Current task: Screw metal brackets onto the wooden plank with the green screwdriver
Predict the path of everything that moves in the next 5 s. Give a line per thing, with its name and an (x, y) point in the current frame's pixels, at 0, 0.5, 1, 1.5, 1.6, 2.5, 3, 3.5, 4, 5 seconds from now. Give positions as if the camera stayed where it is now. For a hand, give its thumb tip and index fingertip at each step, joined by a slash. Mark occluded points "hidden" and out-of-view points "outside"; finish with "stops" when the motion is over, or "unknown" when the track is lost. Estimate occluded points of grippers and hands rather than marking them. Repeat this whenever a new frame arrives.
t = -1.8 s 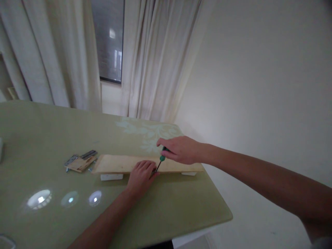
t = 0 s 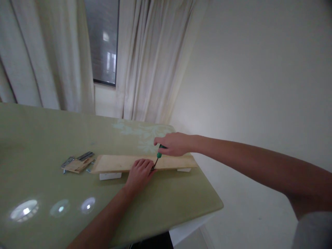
green-handled screwdriver: (159, 154) (160, 152) (162, 151) (160, 150) (161, 150) (158, 152) (158, 148) (163, 150) (162, 151) (161, 147)
right hand: (157, 149)/(157, 145) (157, 146)/(160, 142) (158, 144)/(162, 141) (155, 144)/(158, 139) (156, 142)/(161, 139) (153, 141)/(158, 140) (151, 144)/(152, 141) (159, 141)/(162, 143) (160, 141)/(160, 141) (156, 144)/(158, 142)

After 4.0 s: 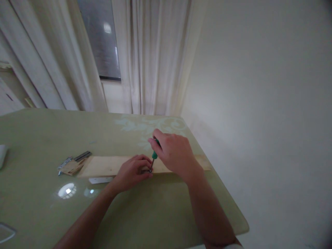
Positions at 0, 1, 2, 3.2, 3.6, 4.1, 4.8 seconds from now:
right hand: (150, 142)/(153, 140) (144, 146)/(149, 143) (145, 145)/(147, 142) (145, 146)/(147, 140) (147, 146)/(147, 140) (146, 145)/(148, 139) (146, 146)/(148, 143)

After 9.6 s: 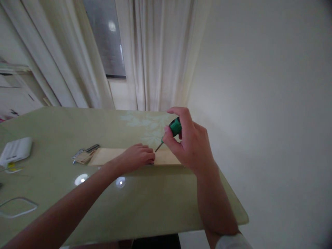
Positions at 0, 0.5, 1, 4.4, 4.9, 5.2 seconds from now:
green-handled screwdriver: (169, 133) (182, 132) (184, 132) (144, 147) stops
right hand: (169, 129)/(168, 113) (184, 124)/(185, 109) (186, 124)/(187, 109) (135, 142)/(145, 136) (132, 143)/(145, 138) (137, 140)/(145, 140)

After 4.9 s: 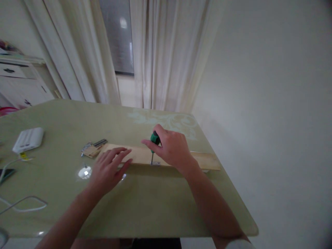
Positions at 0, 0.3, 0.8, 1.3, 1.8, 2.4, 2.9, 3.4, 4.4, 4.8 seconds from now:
left hand: (128, 160)/(130, 151) (155, 167)/(152, 153) (154, 166)/(152, 154) (154, 166)/(153, 153) (156, 166)/(153, 152) (154, 165)/(153, 153) (154, 166)/(153, 154) (155, 167)/(153, 153) (154, 165)/(152, 162) (153, 165)/(150, 164)
right hand: (142, 141)/(155, 137) (147, 139)/(155, 139) (148, 142)/(149, 140) (151, 140)/(153, 137) (153, 138)/(155, 138) (147, 146)/(145, 139) (147, 144)/(150, 138) (150, 139)/(157, 137) (152, 140)/(157, 142) (151, 140)/(156, 137)

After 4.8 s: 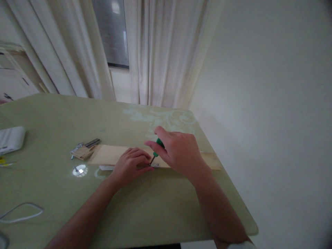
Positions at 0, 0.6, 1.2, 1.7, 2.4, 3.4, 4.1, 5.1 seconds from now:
green-handled screwdriver: (157, 151) (155, 149) (154, 148) (156, 150) (151, 150) (153, 149) (154, 146) (152, 143)
right hand: (150, 142)/(155, 138) (151, 144)/(150, 138) (149, 145)/(151, 140) (152, 140)/(156, 139) (149, 148)/(145, 140) (145, 150)/(144, 140) (146, 145)/(148, 134) (149, 145)/(144, 131)

